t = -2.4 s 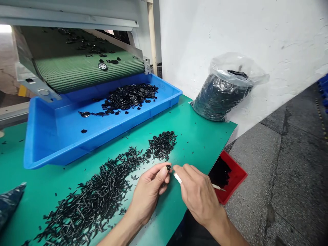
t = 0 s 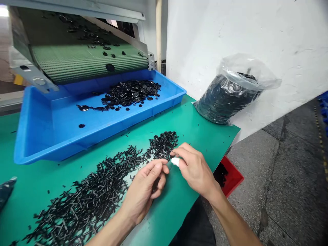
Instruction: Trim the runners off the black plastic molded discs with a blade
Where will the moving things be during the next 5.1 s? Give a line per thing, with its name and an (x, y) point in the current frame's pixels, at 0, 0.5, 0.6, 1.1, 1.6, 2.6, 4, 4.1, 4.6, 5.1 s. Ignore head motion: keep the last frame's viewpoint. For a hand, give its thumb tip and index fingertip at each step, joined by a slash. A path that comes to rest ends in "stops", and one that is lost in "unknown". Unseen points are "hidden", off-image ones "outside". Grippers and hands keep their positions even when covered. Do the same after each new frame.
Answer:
thin trimming blade with pale handle: (174, 157) (220, 199) (216, 197) (212, 206) (169, 173) (178, 161) (169, 170) (168, 169) (179, 131) (180, 137)
left hand: (165, 162)/(167, 165) (169, 169)/(170, 169) (168, 168)/(169, 169) (169, 169)/(168, 168) (168, 170)/(167, 171) (165, 166)/(168, 162) (170, 171)/(170, 166) (170, 169)/(170, 166) (163, 163)/(165, 164) (162, 160)/(167, 167)
right hand: (181, 158)/(170, 156) (186, 176)/(173, 164) (184, 178)/(172, 168) (179, 181)/(170, 168) (180, 178)/(174, 187) (172, 167)/(167, 166) (179, 177)/(175, 185) (180, 176)/(176, 185) (185, 136)/(176, 131) (185, 143)/(174, 142)

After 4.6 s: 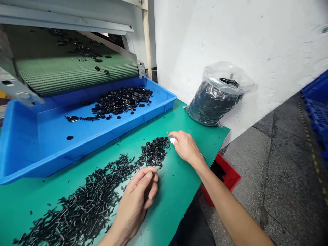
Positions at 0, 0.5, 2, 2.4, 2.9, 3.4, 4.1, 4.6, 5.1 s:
thin trimming blade with pale handle: (171, 137) (171, 143) (204, 198) (202, 201) (161, 171) (172, 179) (185, 189) (187, 191) (204, 187)
black plastic disc: hidden (167, 149) (157, 174) (158, 175) (156, 173) (147, 171) hidden hidden hidden
right hand: (177, 141)/(168, 137) (177, 148)/(166, 149) (169, 183)/(165, 190) (166, 182)/(162, 189) (171, 176)/(165, 183) (189, 155)/(183, 154) (155, 178)/(156, 182) (154, 184)/(152, 189) (177, 164)/(169, 165)

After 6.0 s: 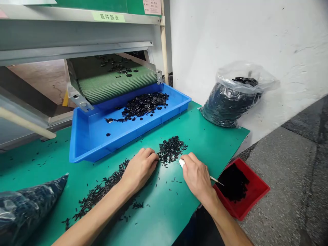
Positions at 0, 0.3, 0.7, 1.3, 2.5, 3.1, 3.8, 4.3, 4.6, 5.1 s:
thin trimming blade with pale handle: (213, 179) (211, 178) (207, 147) (192, 144) (180, 185) (179, 192) (179, 193) (178, 194) (218, 226) (211, 217)
black plastic disc: hidden hidden hidden (190, 204) (171, 188) (171, 189) (171, 188) (173, 191) (171, 191) (167, 187)
left hand: (154, 160)/(157, 161) (156, 158)/(158, 162) (171, 186)/(173, 189) (193, 207)/(193, 211) (173, 192)/(170, 185) (174, 192)/(170, 188) (173, 191)/(169, 188) (175, 194)/(171, 191) (173, 194)/(169, 192) (168, 189)/(166, 189)
right hand: (186, 163)/(180, 161) (185, 162)/(179, 159) (182, 138)/(177, 138) (169, 150)/(166, 155) (191, 193)/(183, 198) (191, 199)/(179, 193) (190, 201)/(179, 197) (186, 199)/(177, 193) (184, 199)/(176, 204) (180, 197)/(170, 198)

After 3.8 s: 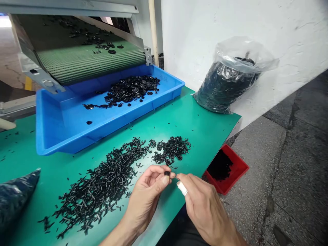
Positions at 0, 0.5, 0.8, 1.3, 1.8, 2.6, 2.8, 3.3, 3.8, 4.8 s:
thin trimming blade with pale handle: (175, 178) (174, 179) (214, 204) (207, 197) (213, 200) (209, 177) (212, 179) (188, 172) (166, 164) (206, 196)
black plastic disc: hidden hidden hidden hidden hidden hidden (167, 167) (166, 166) (156, 163) (162, 166)
left hand: (169, 176)/(165, 173) (171, 179)/(166, 176) (169, 179)/(165, 178) (164, 175)/(162, 175) (166, 177)/(166, 178) (152, 168)/(156, 169) (154, 163)/(157, 163) (155, 162)/(159, 162) (156, 162)/(159, 158) (162, 168)/(166, 163)
right hand: (187, 184)/(175, 182) (182, 182)/(172, 178) (180, 182)/(172, 188) (176, 182)/(165, 183) (179, 184)/(170, 187) (176, 162)/(169, 164) (177, 164)/(168, 166) (176, 165)/(166, 167) (180, 172)/(164, 162) (171, 173)/(164, 175)

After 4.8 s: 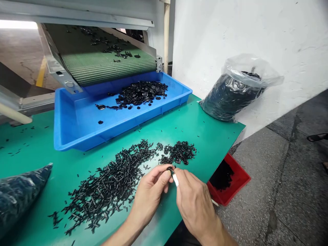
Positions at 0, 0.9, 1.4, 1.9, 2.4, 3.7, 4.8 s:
thin trimming blade with pale handle: (214, 202) (188, 159) (185, 164) (183, 168) (180, 172) hidden (213, 179)
black plastic disc: hidden hidden hidden (171, 167) (172, 170) (163, 163) hidden
left hand: (171, 171)/(173, 166) (162, 165)/(165, 167) (164, 163)/(170, 166) (170, 167)/(173, 164) (173, 169)/(172, 168) (164, 161)/(166, 159) (161, 158)/(163, 166)
right hand: (179, 177)/(172, 178) (195, 168)/(189, 172) (193, 168)/(181, 163) (188, 179)/(169, 166) (192, 181)/(177, 172) (191, 165)/(182, 163) (179, 165)/(175, 168)

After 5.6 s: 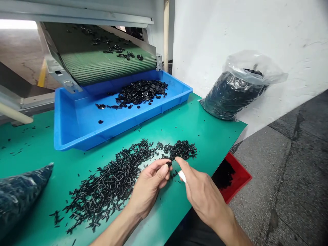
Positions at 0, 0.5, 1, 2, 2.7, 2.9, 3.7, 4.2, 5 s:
thin trimming blade with pale handle: (216, 185) (217, 189) (221, 194) (200, 153) (165, 149) (166, 152) (174, 164) (188, 174) (213, 193)
black plastic disc: hidden hidden hidden hidden hidden (161, 159) (167, 164) (167, 165) (167, 167)
left hand: (169, 165)/(171, 162) (172, 168)/(174, 165) (171, 173)/(175, 173) (153, 155)/(157, 162) (154, 155)/(159, 158) (159, 158)/(163, 161) (163, 162)/(168, 165) (166, 165)/(169, 160) (168, 169)/(168, 165)
right hand: (188, 175)/(175, 162) (183, 175)/(175, 176) (185, 178)/(179, 184) (171, 149)/(168, 152) (171, 151)/(163, 153) (172, 159)/(161, 161) (178, 166)/(163, 162) (187, 171)/(172, 160) (179, 174)/(172, 178)

